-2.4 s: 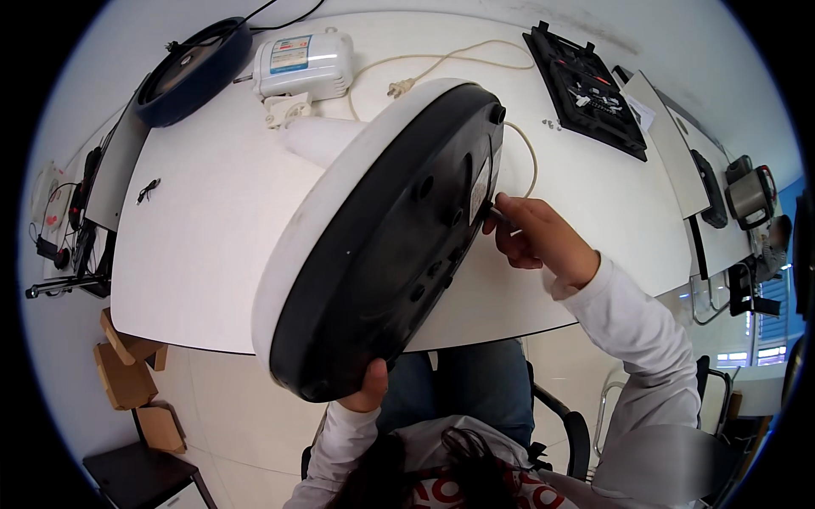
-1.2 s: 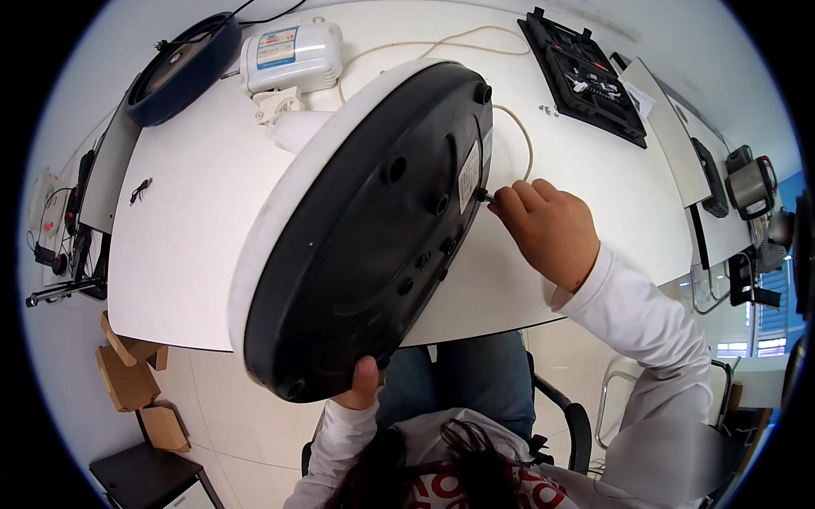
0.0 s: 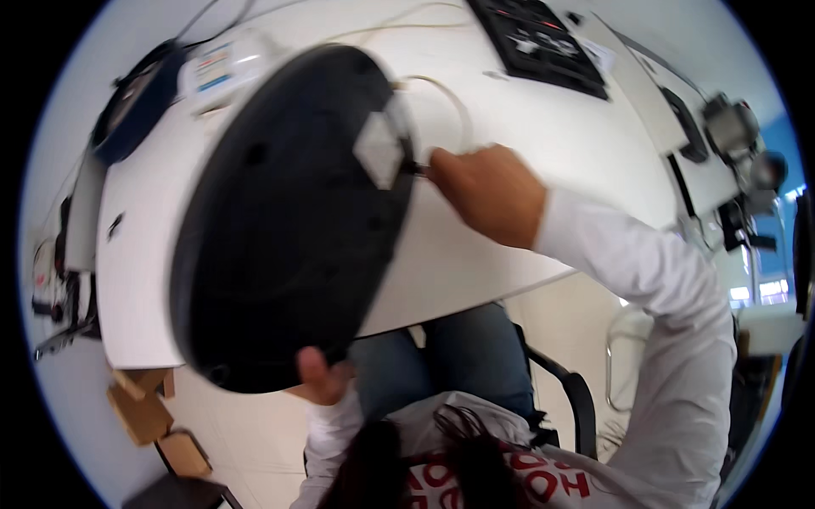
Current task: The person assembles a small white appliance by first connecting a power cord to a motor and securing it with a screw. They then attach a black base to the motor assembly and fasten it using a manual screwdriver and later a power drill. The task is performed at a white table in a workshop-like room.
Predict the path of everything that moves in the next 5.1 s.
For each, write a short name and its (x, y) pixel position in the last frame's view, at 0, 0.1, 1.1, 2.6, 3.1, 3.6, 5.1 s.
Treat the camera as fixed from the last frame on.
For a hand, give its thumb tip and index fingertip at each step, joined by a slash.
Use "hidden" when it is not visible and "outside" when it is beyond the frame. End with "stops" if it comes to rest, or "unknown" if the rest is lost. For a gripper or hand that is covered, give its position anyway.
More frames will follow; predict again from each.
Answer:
white fan body with black base: (290, 216) (278, 218) (281, 213) (286, 213) (290, 216) (297, 215) (220, 235)
metal screwdriver bit: (422, 171) (411, 170) hidden hidden (411, 165) (418, 165) (461, 230)
left hand: (325, 346)/(264, 345) (304, 350)/(249, 349) (295, 343)/(238, 314) (293, 340)/(236, 308) (307, 342)/(249, 304) (307, 344)/(253, 304) (207, 384)/(199, 333)
right hand: (429, 174)/(446, 174) (420, 168)/(423, 187) (420, 164)/(421, 179) (429, 183)/(438, 166) (416, 161)/(435, 183) (428, 168)/(434, 199) (475, 238)/(492, 218)

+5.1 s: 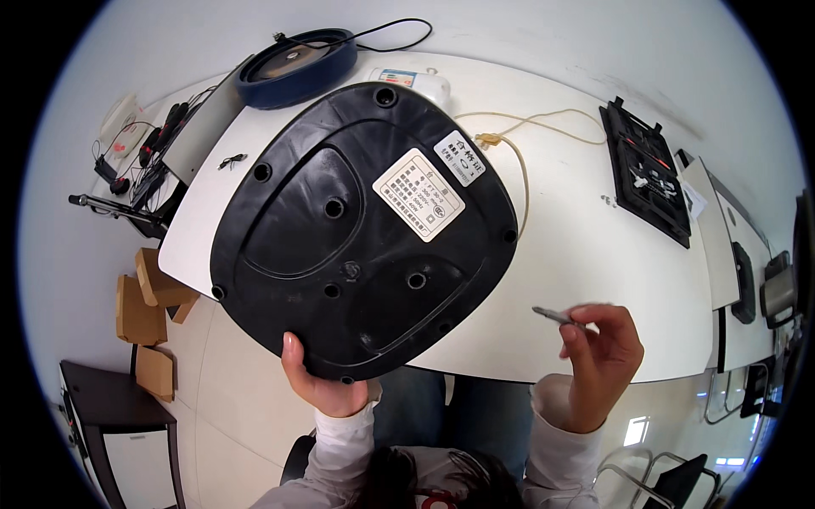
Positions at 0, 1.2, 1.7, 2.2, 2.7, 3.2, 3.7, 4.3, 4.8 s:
white fan body with black base: (363, 232) (378, 236) (377, 237) (369, 233) (362, 230) (344, 217) (388, 187) (448, 192) (477, 225)
metal screwdriver bit: (555, 316) (538, 269) (533, 269) (531, 265) (520, 266) hidden hidden hidden hidden
left hand: (281, 339)/(296, 296) (293, 350)/(303, 305) (293, 351)/(302, 307) (279, 347)/(292, 302) (276, 340)/(263, 307) (246, 309)/(257, 271) (259, 182)/(299, 172) (363, 171)/(378, 159) (452, 217)/(435, 184)
right hand: (562, 325)/(579, 314) (532, 277)/(556, 279) (528, 277)/(547, 281) (517, 272)/(545, 273) (510, 270)/(530, 263) (500, 272)/(501, 261) (513, 325)/(498, 320) (552, 283)/(553, 279) (521, 280)/(526, 295)

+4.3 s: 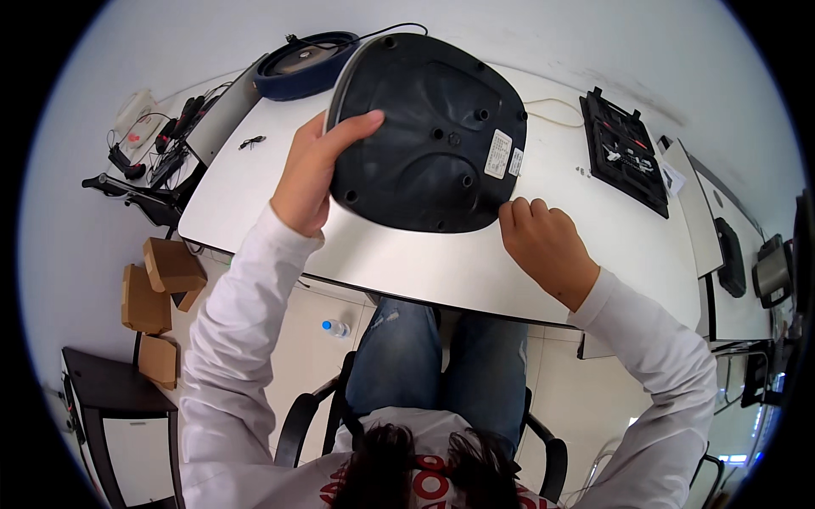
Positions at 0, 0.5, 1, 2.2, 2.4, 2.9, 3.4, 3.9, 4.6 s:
white fan body with black base: (429, 134) (451, 156) (429, 188) (423, 203) stops
metal screwdriver bit: hidden hidden (498, 237) (521, 219) (516, 219) stops
left hand: (372, 114)/(381, 116) (430, 143)/(422, 133) (390, 207)/(381, 182) (408, 287)/(367, 244) (403, 288)/(361, 247) (405, 287)/(365, 244) (404, 278)/(369, 237) stops
right hand: (526, 228)/(526, 222) (502, 230)/(507, 245) (501, 235)/(499, 255) (519, 205)/(518, 227) (505, 224)/(524, 226) (516, 216)/(522, 220) (516, 213)/(522, 224) (519, 222)/(531, 221) (515, 221)/(526, 213)

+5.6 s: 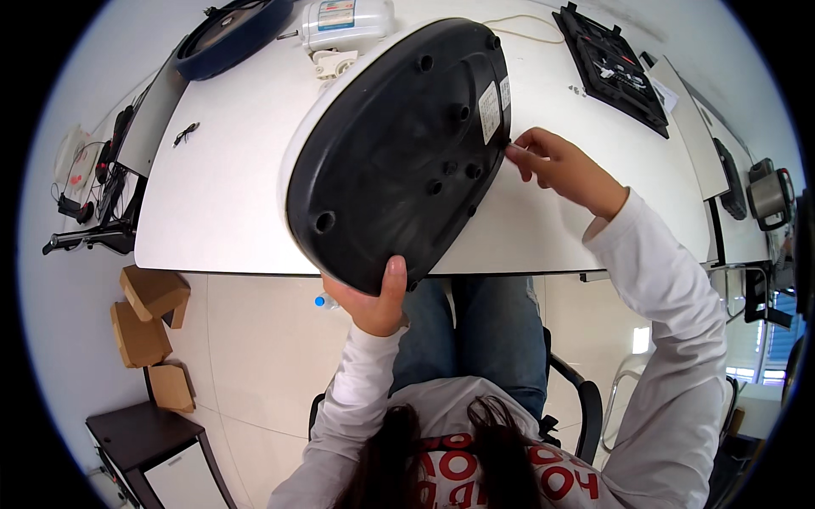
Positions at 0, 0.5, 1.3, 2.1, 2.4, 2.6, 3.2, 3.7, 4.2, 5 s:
white fan body with black base: (397, 150) (398, 153) (396, 151) (394, 155) (390, 158) (386, 158) (386, 149) (367, 157) stops
left hand: (395, 260)/(343, 219) (397, 259)/(337, 218) (398, 258)/(336, 219) (402, 257)/(335, 215) (397, 259)/(330, 218) (390, 257)/(325, 218) (381, 264)/(321, 218) (327, 252)/(299, 235) stops
right hand: (504, 148)/(513, 156) (523, 157)/(530, 154) (515, 130)/(511, 161) (521, 150)/(531, 146) (517, 130)/(519, 149) (508, 135)/(514, 164) (506, 152)/(526, 150) (498, 149)/(516, 155) (483, 153)/(499, 136) (503, 163)/(511, 146)

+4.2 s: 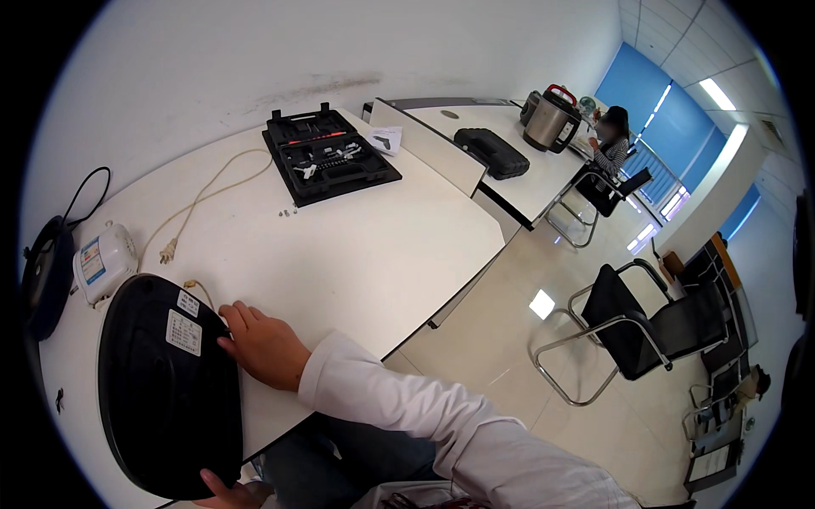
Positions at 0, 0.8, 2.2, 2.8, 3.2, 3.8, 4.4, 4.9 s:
white fan body with black base: (169, 382) (170, 384) (136, 394) (141, 391) (140, 391) (143, 389) (174, 386) (177, 388)
metal screwdriver bit: hidden (240, 334) (164, 363) (175, 363) (191, 360) (209, 354) (251, 350) (254, 350)
left hand: (193, 466)/(172, 458) (196, 468)/(173, 457) (161, 498)/(152, 481) outside/(150, 470) (166, 507)/(143, 467) (172, 506)/(148, 462) (198, 491)/(169, 457) (202, 488)/(170, 458)
right hand: (226, 340)/(229, 319) (242, 340)/(240, 323) (174, 373)/(166, 360) (184, 371)/(173, 363) (200, 366)/(191, 358) (215, 357)/(212, 352) (258, 356)/(264, 352) (258, 356)/(273, 354)

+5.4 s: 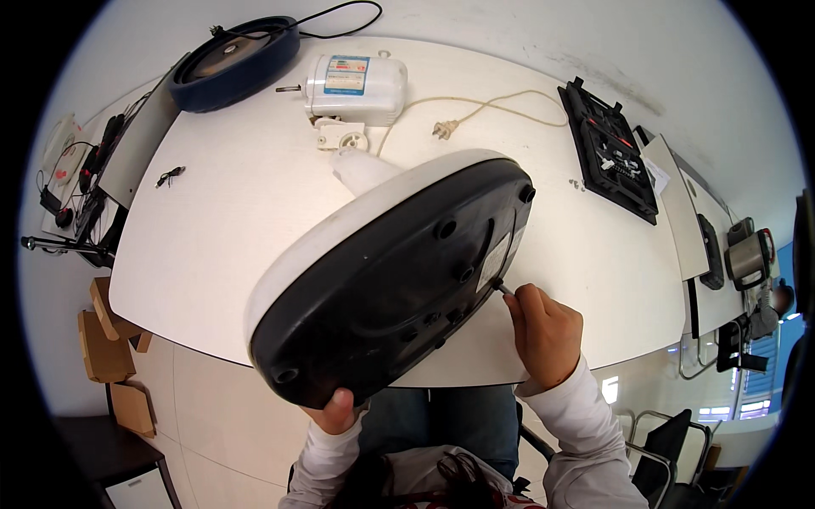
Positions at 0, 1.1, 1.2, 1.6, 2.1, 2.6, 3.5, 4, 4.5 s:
left hand: (342, 394)/(305, 333) (344, 387)/(283, 328) (345, 387)/(284, 329) (344, 386)/(289, 331) (346, 390)/(297, 334) (342, 387)/(293, 334) (342, 386)/(294, 335) (347, 388)/(286, 335) (355, 392)/(306, 329)
right hand: (507, 297)/(529, 311) (511, 303)/(524, 289) (512, 303)/(522, 293) (514, 296)/(526, 304) (510, 300)/(522, 298) stops

